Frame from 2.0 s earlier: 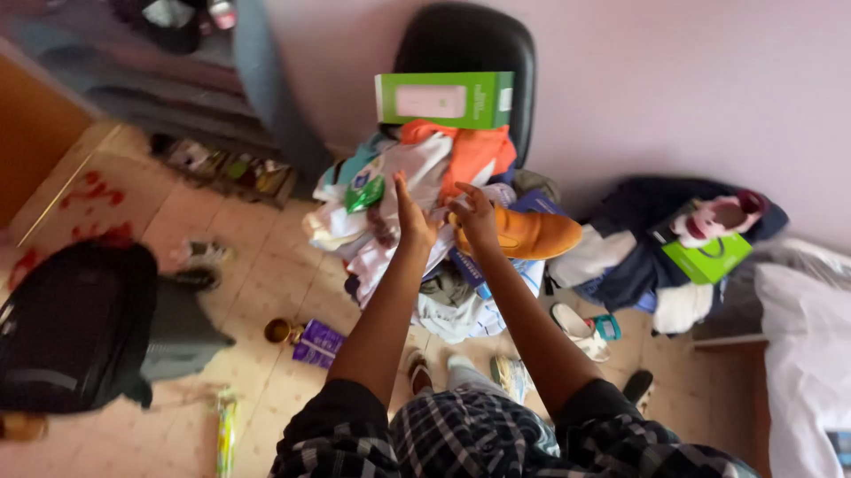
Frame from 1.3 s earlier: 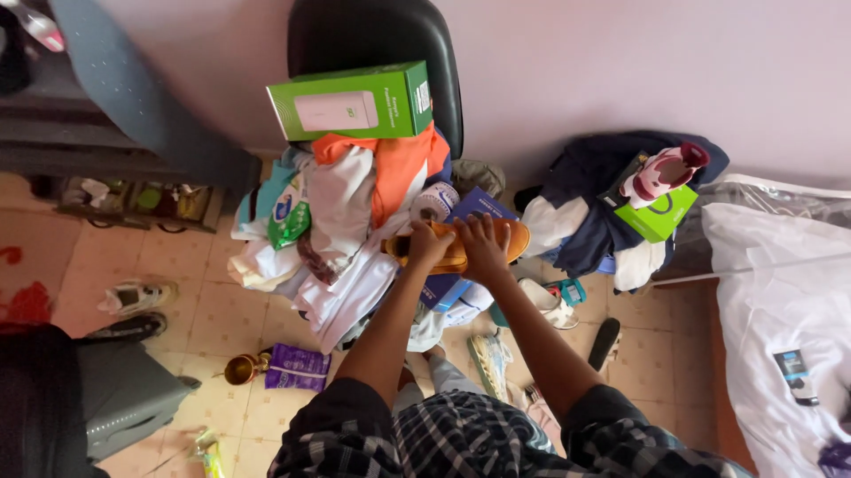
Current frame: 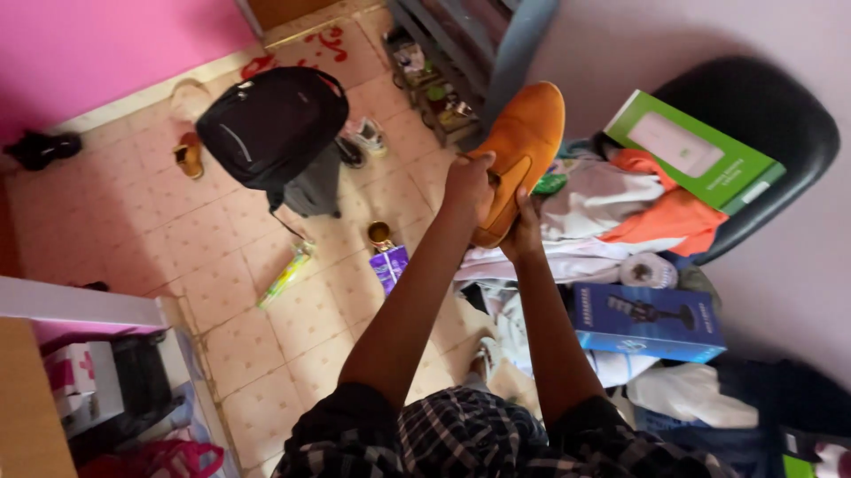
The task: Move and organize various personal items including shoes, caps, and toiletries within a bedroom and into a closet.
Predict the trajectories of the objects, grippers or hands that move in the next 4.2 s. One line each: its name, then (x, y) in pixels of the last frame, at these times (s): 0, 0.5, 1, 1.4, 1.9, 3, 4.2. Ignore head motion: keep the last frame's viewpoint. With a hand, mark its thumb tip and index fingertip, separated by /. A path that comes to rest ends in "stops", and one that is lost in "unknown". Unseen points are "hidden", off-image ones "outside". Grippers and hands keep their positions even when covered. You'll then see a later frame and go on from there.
orange suede slip-on shoe: (516, 159) (249, 143) (88, 114) (45, 64) (148, 9) outside (487, 11)
left hand: (491, 150)/(494, 149) (247, 149)/(173, 112) (140, 145)/(119, 104) (97, 109)/(77, 70) (177, 44)/(181, 17) (351, 2)/outside (483, 22)/(489, 13)
right hand: (526, 189)/(509, 170) (319, 144)/(290, 136) (168, 103)/(150, 107) (127, 65)/(119, 71) (207, 28)/(206, 30) outside (503, 32)/(505, 29)

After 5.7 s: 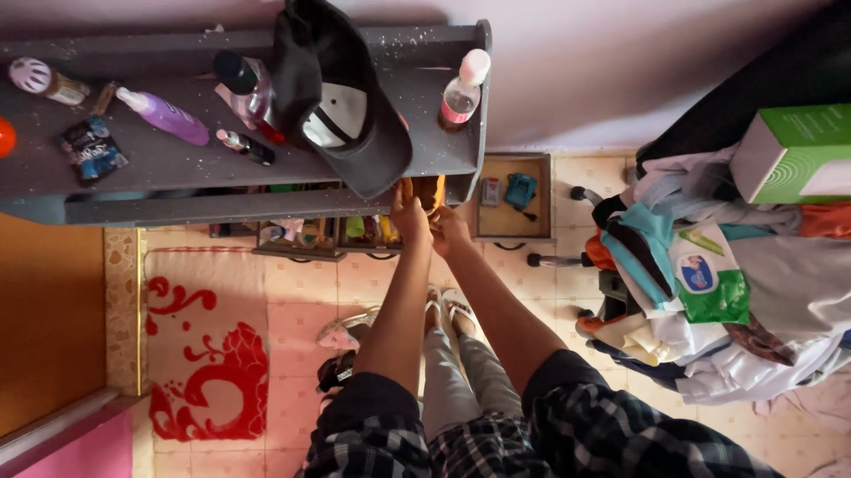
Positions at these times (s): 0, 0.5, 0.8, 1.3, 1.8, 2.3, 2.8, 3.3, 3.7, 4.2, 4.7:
orange suede slip-on shoe: (422, 197) (417, 208) (416, 221) (369, 250) (369, 250) (369, 250) (369, 250) (369, 250) (369, 250) hidden hidden
black cap with white apple logo: (339, 104) (339, 104) (339, 104) (339, 104) (339, 104) (270, 166) (253, 163) (467, 48) outside outside outside
left hand: (415, 198)/(400, 178) (411, 218)/(414, 211) (404, 235)/(411, 229) (337, 286)/(331, 266) (233, 257)/(180, 250) (262, 229)/(212, 211) (259, 248)/(203, 229) (395, 162)/(447, 142) outside outside outside
right hand: (441, 206)/(434, 201) (435, 218)/(429, 207) (436, 238)/(431, 220) (368, 270)/(361, 245) (242, 274)/(233, 230) (274, 266)/(236, 218) (238, 296)/(210, 261) (468, 266)/(475, 233) outside outside outside

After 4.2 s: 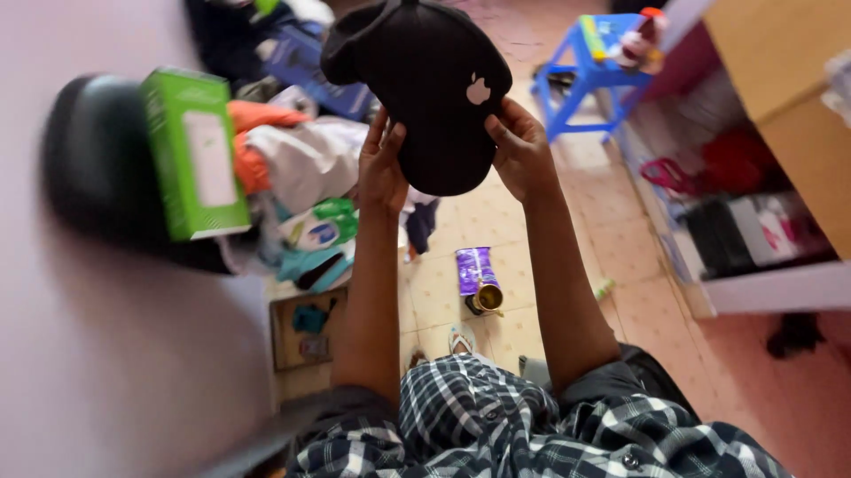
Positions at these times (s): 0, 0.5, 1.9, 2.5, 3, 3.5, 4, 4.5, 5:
black cap with white apple logo: (428, 90) (592, 110) outside outside outside outside outside outside outside
left hand: (398, 127)/(390, 102) (558, 131)/(571, 115) outside outside outside outside outside outside outside
right hand: (492, 116)/(481, 91) (673, 147)/(666, 123) outside outside outside outside outside outside outside

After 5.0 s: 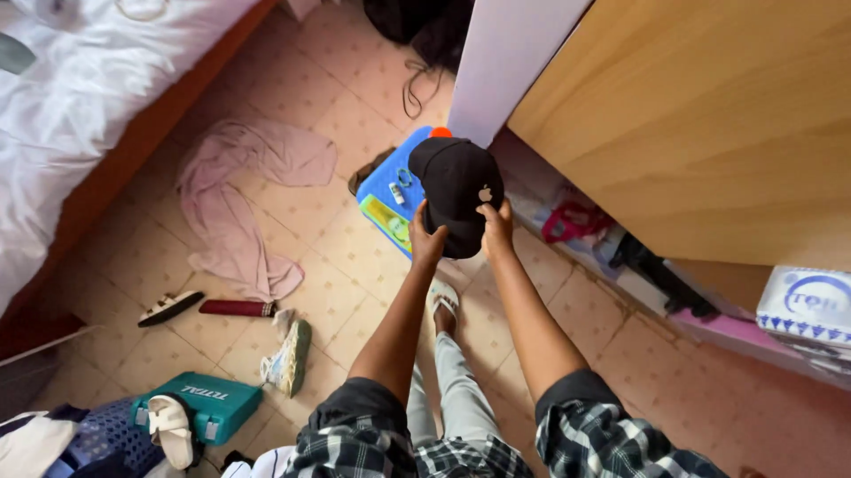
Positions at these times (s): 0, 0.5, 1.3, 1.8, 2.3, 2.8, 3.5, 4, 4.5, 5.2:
black cap with white apple logo: (457, 191) (457, 201) (467, 212) (467, 212) (467, 212) (467, 212) (467, 212) (467, 212) hidden hidden
left hand: (444, 228)/(423, 200) (456, 232)/(432, 205) (481, 185)/(504, 179) outside unknown
right hand: (482, 204)/(487, 189) (461, 219)/(489, 204) (543, 198)/(543, 187) outside unknown

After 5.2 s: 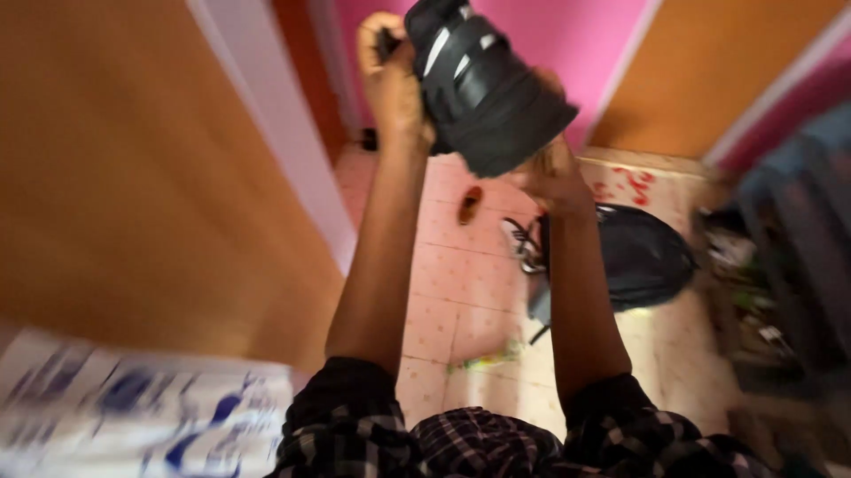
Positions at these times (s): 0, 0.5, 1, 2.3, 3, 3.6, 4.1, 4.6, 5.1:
black chunky sneaker: (481, 90) (547, 112) (567, 118) (735, 33) (778, 12) (817, 14) outside outside outside
left hand: (415, 45)/(398, 29) (523, 57)/(512, 30) (566, 82)/(560, 65) (736, 48)/outside (757, 58)/(787, 33) (793, 69)/(823, 54) (837, 98)/outside outside outside
right hand: (506, 140)/(523, 81) (610, 87)/(574, 55) (588, 139)/(603, 74) (771, 80)/(804, 53) (806, 71)/(838, 59) (829, 87)/outside outside outside outside

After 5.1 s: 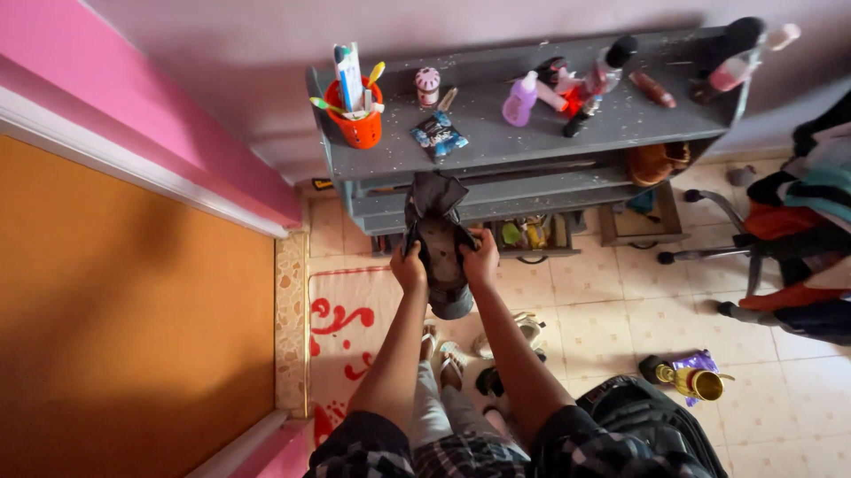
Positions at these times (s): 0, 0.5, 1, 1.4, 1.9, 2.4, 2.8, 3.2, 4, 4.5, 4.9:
black chunky sneaker: (441, 243) (445, 221) (445, 213) (449, 204) (439, 229) (439, 229) hidden hidden hidden hidden hidden
left hand: (417, 241)/(410, 236) (409, 217)/(406, 217) (419, 195)/(403, 195) (420, 208)/(419, 205) (427, 226)/(430, 227) (557, 225)/(560, 219) (771, 377)/(795, 383) outside outside unknown
right hand: (462, 245)/(470, 232) (458, 218)/(467, 210) (455, 215)/(460, 207) (459, 213)/(460, 197) (464, 233)/(464, 217) (619, 264)/(634, 260) outside outside unknown

